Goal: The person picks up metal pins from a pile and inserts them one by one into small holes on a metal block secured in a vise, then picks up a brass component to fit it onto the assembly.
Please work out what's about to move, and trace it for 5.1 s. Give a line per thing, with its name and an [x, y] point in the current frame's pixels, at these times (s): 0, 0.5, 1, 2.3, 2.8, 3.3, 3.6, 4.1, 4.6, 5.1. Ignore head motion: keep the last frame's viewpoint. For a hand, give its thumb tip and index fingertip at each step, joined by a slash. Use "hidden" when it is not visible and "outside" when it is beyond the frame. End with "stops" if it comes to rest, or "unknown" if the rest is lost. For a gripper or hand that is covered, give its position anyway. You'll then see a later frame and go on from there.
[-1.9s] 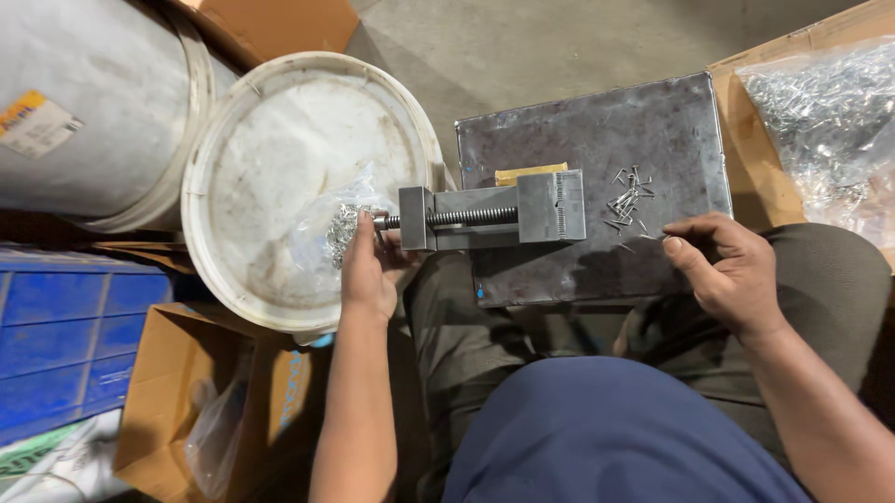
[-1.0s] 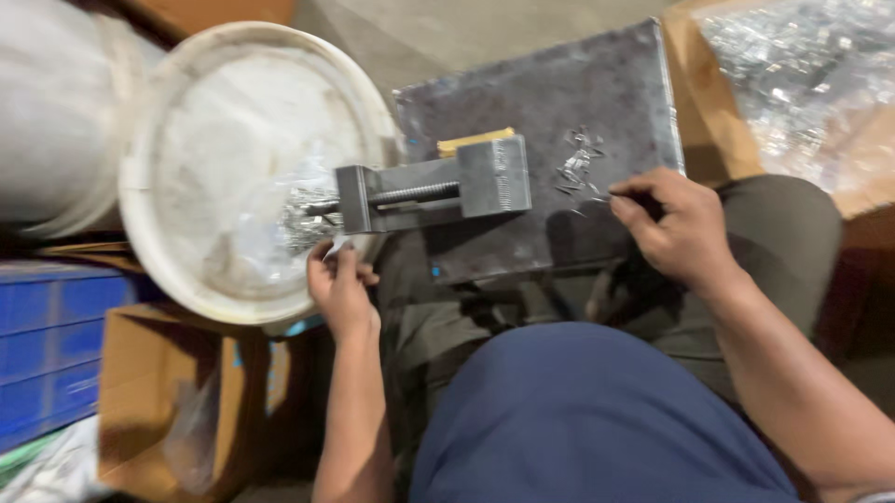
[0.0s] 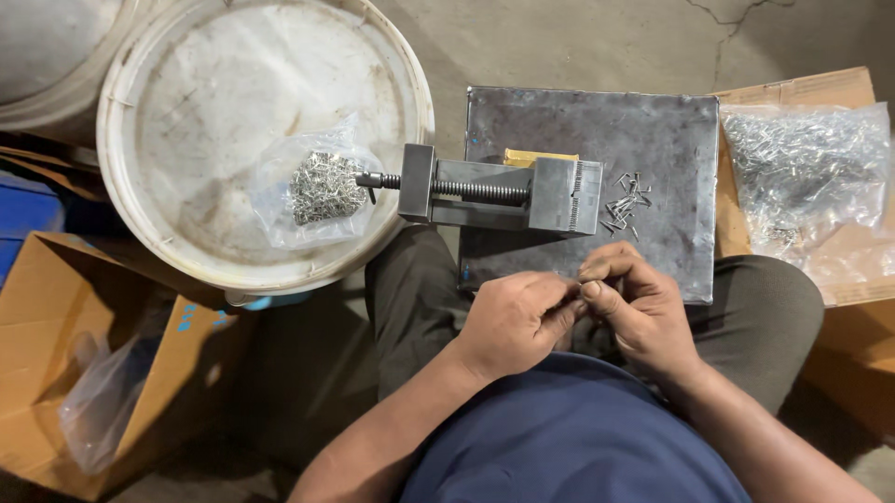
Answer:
small metal pin: [578, 286] [570, 288] [584, 191] [633, 232] [606, 246] [574, 285] [567, 287] [560, 295] [590, 199] [579, 192]
left hand: [587, 310]/[576, 293] [546, 299]/[549, 271] [540, 269]/[524, 255] [532, 264]/[522, 255] [540, 278]/[526, 262] [577, 302]/[565, 299] [574, 311]/[567, 298] [552, 311]/[552, 305] [555, 284]/[554, 278] [552, 276]/[550, 272]
right hand: [594, 288]/[590, 282] [588, 280]/[593, 271] [597, 194]/[603, 187] [648, 237]/[650, 225] [614, 253]/[617, 246] [584, 288]/[582, 285] [581, 292]/[577, 286] [574, 304]/[573, 289] [606, 203]/[615, 196] [590, 195]/[595, 191]

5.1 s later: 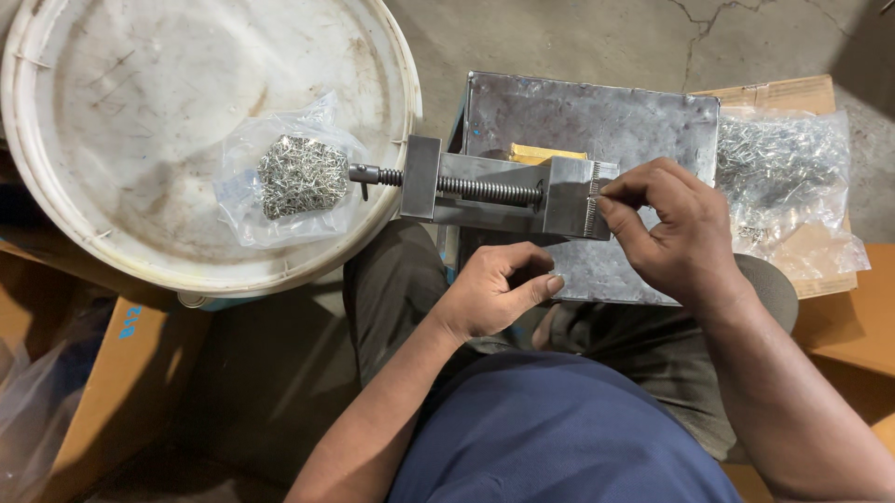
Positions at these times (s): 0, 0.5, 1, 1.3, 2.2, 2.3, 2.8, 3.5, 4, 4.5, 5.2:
steel screw vise: [501, 191] [501, 191] [501, 191] [501, 191] [501, 191] [501, 191] [505, 195] [518, 198] [500, 195] [494, 194] [483, 193]
small metal pin: [594, 197] [592, 195] [594, 197] [592, 194] [656, 237] [642, 243] [632, 240] [631, 235] hidden hidden hidden
left hand: [561, 283]/[554, 276] [560, 282]/[555, 276] [557, 284]/[551, 275] [557, 284]/[552, 276] [401, 252]/[414, 257] [335, 223]/[355, 220] [334, 136]/[351, 143] [378, 214]/[366, 194] [378, 112]/[349, 109] [386, 126]/[358, 130] [383, 136]/[370, 148]
right hand: [606, 200]/[611, 196] [606, 200]/[610, 196] [606, 200]/[612, 196] [604, 201]/[609, 197] [666, 234]/[668, 230] [652, 244]/[659, 237] [641, 241]/[645, 238] [636, 238]/[644, 234] [675, 221]/[676, 213] [672, 129]/[568, 109] [673, 133]/[586, 111]

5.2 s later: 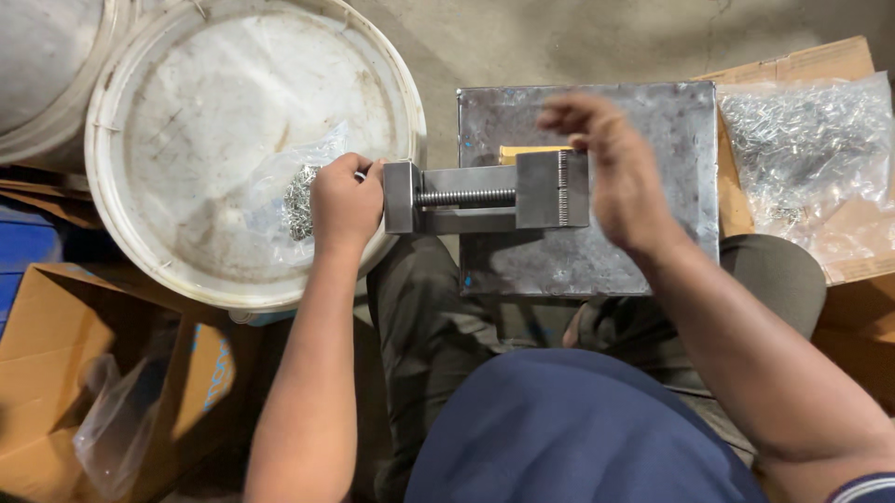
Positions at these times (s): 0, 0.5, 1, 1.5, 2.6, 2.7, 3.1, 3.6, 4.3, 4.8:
steel screw vise: [478, 197] [486, 196] [434, 212] [450, 213] [484, 199] [484, 199] [482, 199] [469, 202] stops
brass hexagonal bar: [534, 151] [534, 151] [534, 151] [534, 151] [515, 157] [512, 151] [586, 100] [633, 150] [630, 165] [625, 169]
left hand: [383, 155]/[374, 166] [391, 160]/[380, 171] [362, 175]/[345, 198] [364, 158]/[355, 176] [382, 181]/[355, 180] [438, 224]/[399, 197] [556, 246]/[542, 146] [544, 248]/[542, 158] [542, 250]/[535, 160] [541, 249]/[534, 161]
right hand: [628, 122]/[560, 110] [669, 109]/[582, 98] [458, 263]/[437, 173] [486, 236]/[495, 194] [513, 157]/[512, 126] [511, 174]/[500, 138] [583, 83]/[582, 75] [666, 124]/[632, 134] [667, 123]/[624, 151] [664, 128]/[620, 155]

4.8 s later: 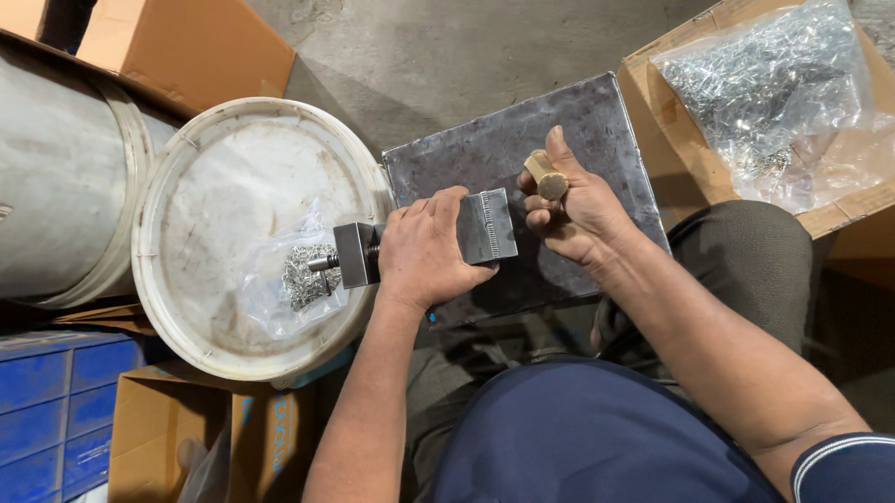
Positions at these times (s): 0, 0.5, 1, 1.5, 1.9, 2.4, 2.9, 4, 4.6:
steel screw vise: [418, 242] [427, 238] [435, 234] [436, 234] [436, 234] [434, 234] [436, 233] [427, 238] [424, 241]
brass hexagonal bar: [545, 175] [540, 170] [479, 164] [485, 149] [479, 166] [478, 197] [483, 197] [616, 201] [618, 202]
left hand: [491, 269]/[459, 192] [491, 266]/[464, 188] [485, 266]/[468, 197] [486, 270]/[472, 199] [488, 268]/[479, 181] [489, 271]/[484, 177] [493, 266]/[486, 172] [514, 270]/[483, 216] [512, 275]/[492, 201]
right hand: [563, 129]/[537, 163] [553, 144]/[542, 138] [493, 178]/[491, 119] [494, 161]/[497, 108] [494, 177]/[493, 125] [495, 205]/[483, 154] [495, 205]/[489, 155] [628, 193]/[638, 163] [629, 196]/[636, 159]

